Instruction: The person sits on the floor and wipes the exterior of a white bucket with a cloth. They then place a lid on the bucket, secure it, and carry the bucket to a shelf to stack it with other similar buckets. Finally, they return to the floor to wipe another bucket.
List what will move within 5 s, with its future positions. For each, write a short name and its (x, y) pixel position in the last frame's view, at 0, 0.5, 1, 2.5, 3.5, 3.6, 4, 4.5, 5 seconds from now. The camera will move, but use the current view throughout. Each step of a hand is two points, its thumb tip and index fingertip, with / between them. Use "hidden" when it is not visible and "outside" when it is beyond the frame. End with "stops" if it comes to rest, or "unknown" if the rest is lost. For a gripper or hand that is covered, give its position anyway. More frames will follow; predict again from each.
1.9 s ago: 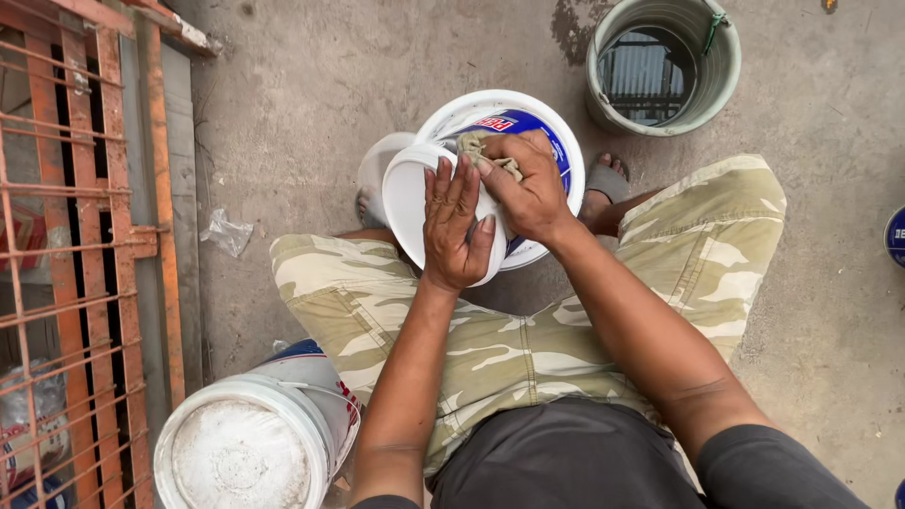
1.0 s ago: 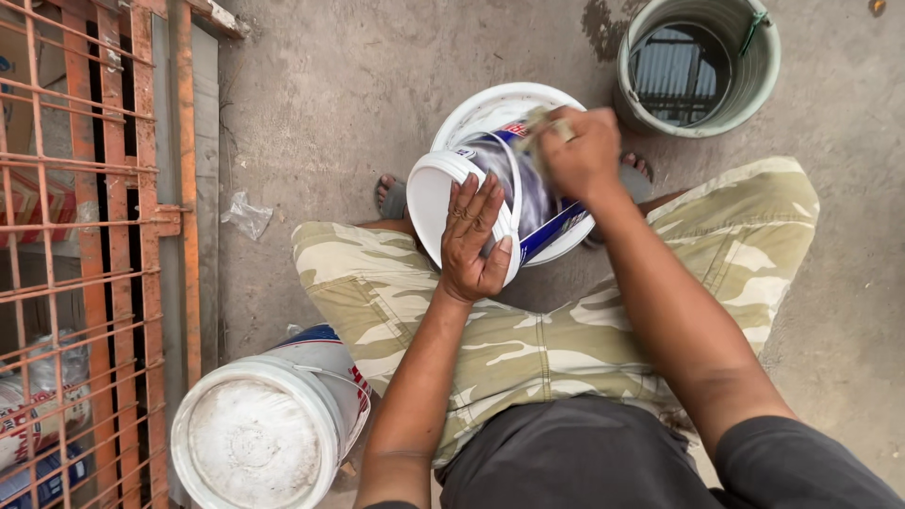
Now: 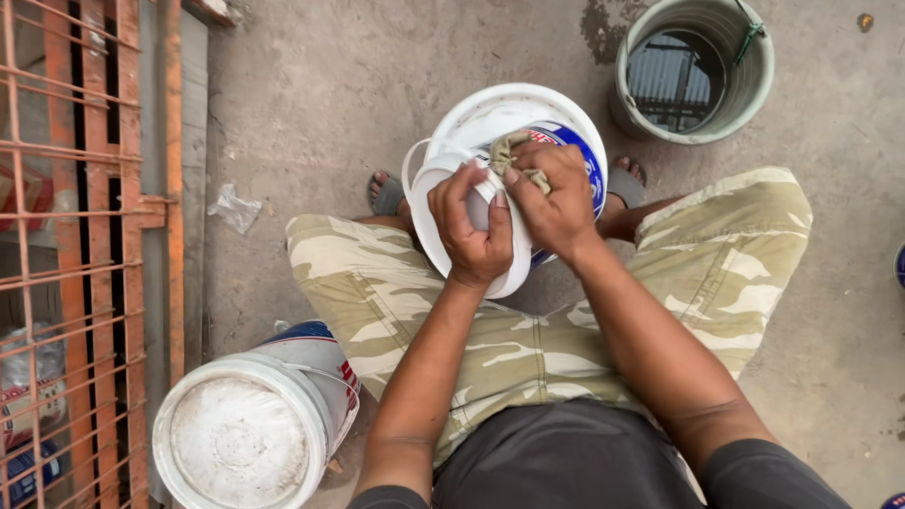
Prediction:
beige wiping cloth: (516, 158) (528, 145) (538, 135) (516, 169) (568, 120) (515, 160) (591, 99) (546, 124) (543, 155)
left hand: (501, 194)/(481, 169) (518, 209)/(527, 179) (512, 205)/(516, 185) (507, 196)/(502, 185) (525, 208)/(530, 203) (520, 206)/(524, 201) (522, 216)/(524, 213) (520, 213)/(521, 215) (517, 206)/(515, 197)
right hand: (509, 172)/(511, 173) (532, 139)/(536, 137) (537, 125)/(543, 125) (509, 186)/(514, 187) (566, 131)/(569, 125) (520, 184)/(519, 182) (583, 97)/(603, 85) (543, 140)/(550, 128) (538, 180)/(539, 164)

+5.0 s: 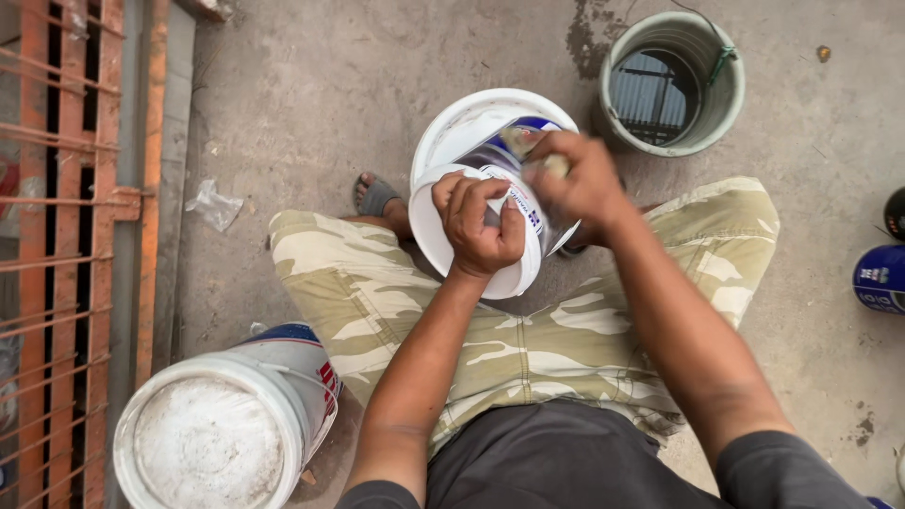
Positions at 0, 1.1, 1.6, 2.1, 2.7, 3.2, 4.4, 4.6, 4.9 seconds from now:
small blue-labelled bucket with white lid: (499, 202) (516, 201) (516, 209) (514, 212) (494, 185) (500, 184) (494, 196) stops
beige wiping cloth: (534, 150) (570, 137) (567, 128) (566, 129) (520, 163) (529, 156) (547, 134) (506, 158) (522, 138)
left hand: (509, 196)/(508, 187) (510, 212)/(486, 178) (501, 212)/(485, 185) (522, 209)/(495, 182) (513, 196)/(507, 190) (513, 203)/(506, 191) (508, 211)/(497, 209) (515, 212)/(505, 208) (515, 215)/(506, 211)
right hand: (529, 174)/(529, 159) (564, 132)/(562, 119) (571, 132)/(566, 121) (555, 139)/(567, 120) (523, 184)/(522, 177) (532, 163)/(536, 159) (547, 137)/(544, 132) (498, 174)/(496, 164) (520, 142)/(511, 146)

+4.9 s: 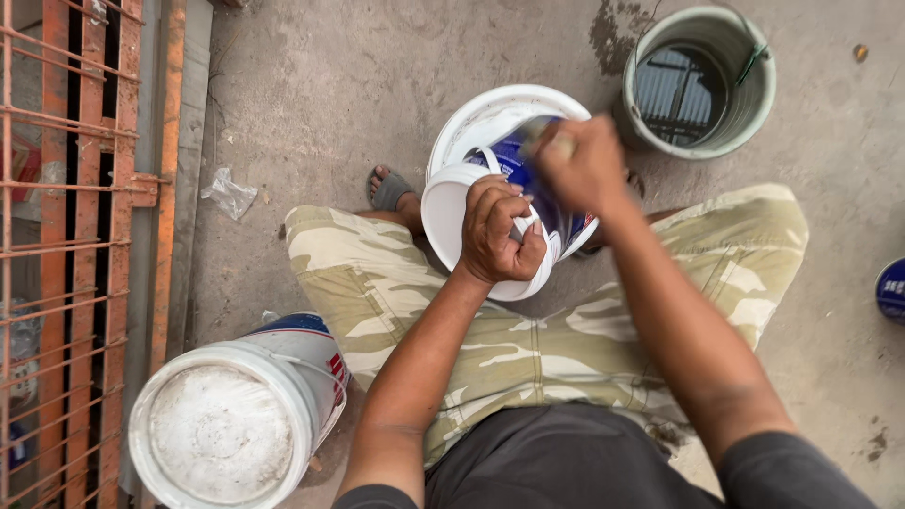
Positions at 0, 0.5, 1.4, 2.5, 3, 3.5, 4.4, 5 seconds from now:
small blue-labelled bucket with white lid: (512, 205) (506, 200) (516, 203) (516, 205) (523, 202) (514, 214) (518, 187) (498, 191)
beige wiping cloth: (543, 141) (535, 154) (552, 140) (560, 124) (573, 122) (559, 133) (597, 136) (566, 124)
left hand: (534, 223)/(524, 218) (520, 219)/(514, 223) (532, 225)/(526, 230) (543, 214)/(544, 184) (558, 210)/(539, 171) (546, 197)/(517, 177) (581, 237)/(573, 221) (520, 217)/(515, 211)
right hand: (540, 146)/(531, 149) (528, 166)/(531, 157) (547, 141)/(536, 140) (554, 125)/(558, 121) (557, 121)/(569, 117) (544, 134)/(557, 125) (593, 133)/(603, 119) (561, 132)/(566, 118)

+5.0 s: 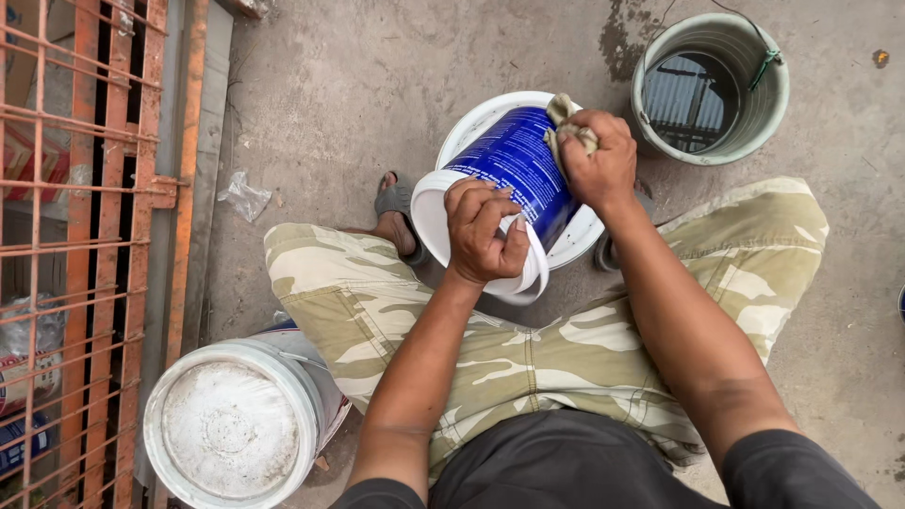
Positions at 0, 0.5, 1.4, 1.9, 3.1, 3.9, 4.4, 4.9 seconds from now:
small blue-labelled bucket with white lid: (499, 195) (497, 199) (512, 197) (524, 197) (528, 197) (530, 200) (526, 203) (534, 207)
beige wiping cloth: (568, 130) (514, 179) (561, 135) (565, 144) (540, 179) (593, 136) (544, 172) (583, 126)
left hand: (519, 220)/(516, 215) (513, 233)/(507, 236) (518, 222)/(516, 224) (550, 221)/(550, 223) (540, 233)/(537, 240) (555, 230)/(556, 235) (553, 238)/(551, 244) (559, 247)/(561, 238)
right hand: (563, 137)/(568, 124) (512, 200)/(501, 183) (566, 135)/(562, 126) (570, 145)/(554, 144) (546, 193)/(538, 187) (588, 139)/(591, 134) (551, 179)/(545, 174) (579, 113)/(578, 109)

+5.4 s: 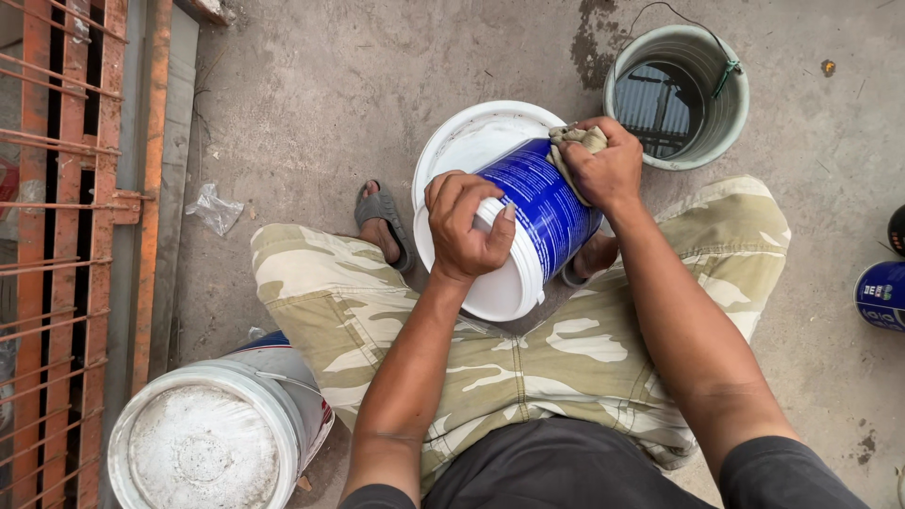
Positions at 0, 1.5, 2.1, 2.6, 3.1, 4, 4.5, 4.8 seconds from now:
small blue-labelled bucket with white lid: (519, 223) (488, 214) (494, 217) (494, 212) (493, 216) (492, 225) (498, 222) (511, 223)
beige wiping cloth: (574, 146) (514, 180) (553, 144) (529, 171) (534, 169) (538, 159) (501, 192) (561, 144)
left hand: (512, 209)/(501, 196) (506, 245)/(500, 242) (514, 246)/(511, 247) (523, 241)/(520, 246) (513, 246)/(510, 251) (496, 232)/(500, 237) (502, 232)/(486, 212) (504, 217)/(479, 200)
right hand: (565, 142)/(576, 128) (520, 194)/(525, 195) (555, 141)/(553, 97) (526, 183)/(522, 185) (534, 175)/(544, 183) (543, 160)/(541, 157) (499, 200)/(493, 193) (562, 134)/(558, 130)

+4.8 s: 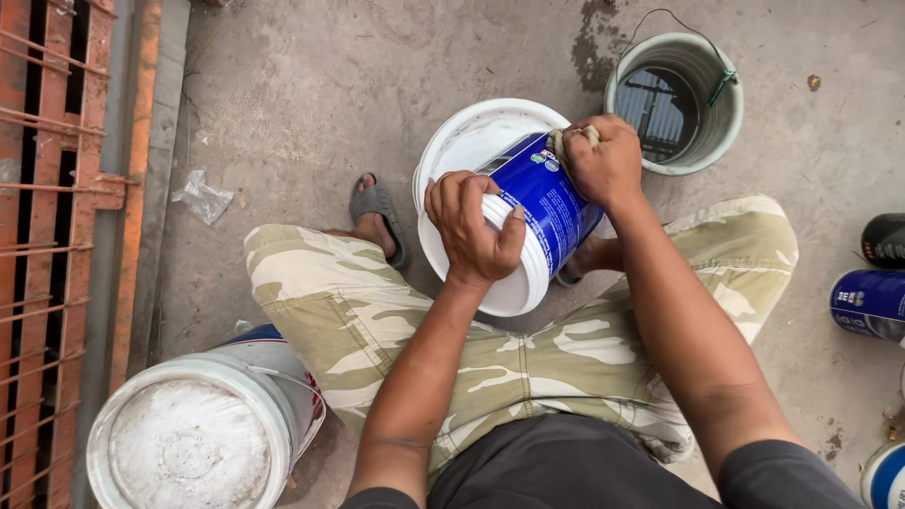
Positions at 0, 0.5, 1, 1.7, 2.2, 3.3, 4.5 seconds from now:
beige wiping cloth: (571, 143) (538, 192) (538, 192) (540, 229) (565, 154) (538, 179) (584, 146)
left hand: (521, 212)/(496, 194) (532, 250)/(526, 234) (519, 247)/(516, 253) (525, 243)/(523, 248) (529, 247)/(525, 255) (521, 246)/(517, 254) (530, 237)/(524, 247)
right hand: (573, 132)/(568, 129) (543, 198)/(549, 209) (550, 198)/(551, 202) (533, 237)/(530, 224) (564, 167)/(563, 165) (536, 188)/(544, 184) (589, 139)/(587, 134)

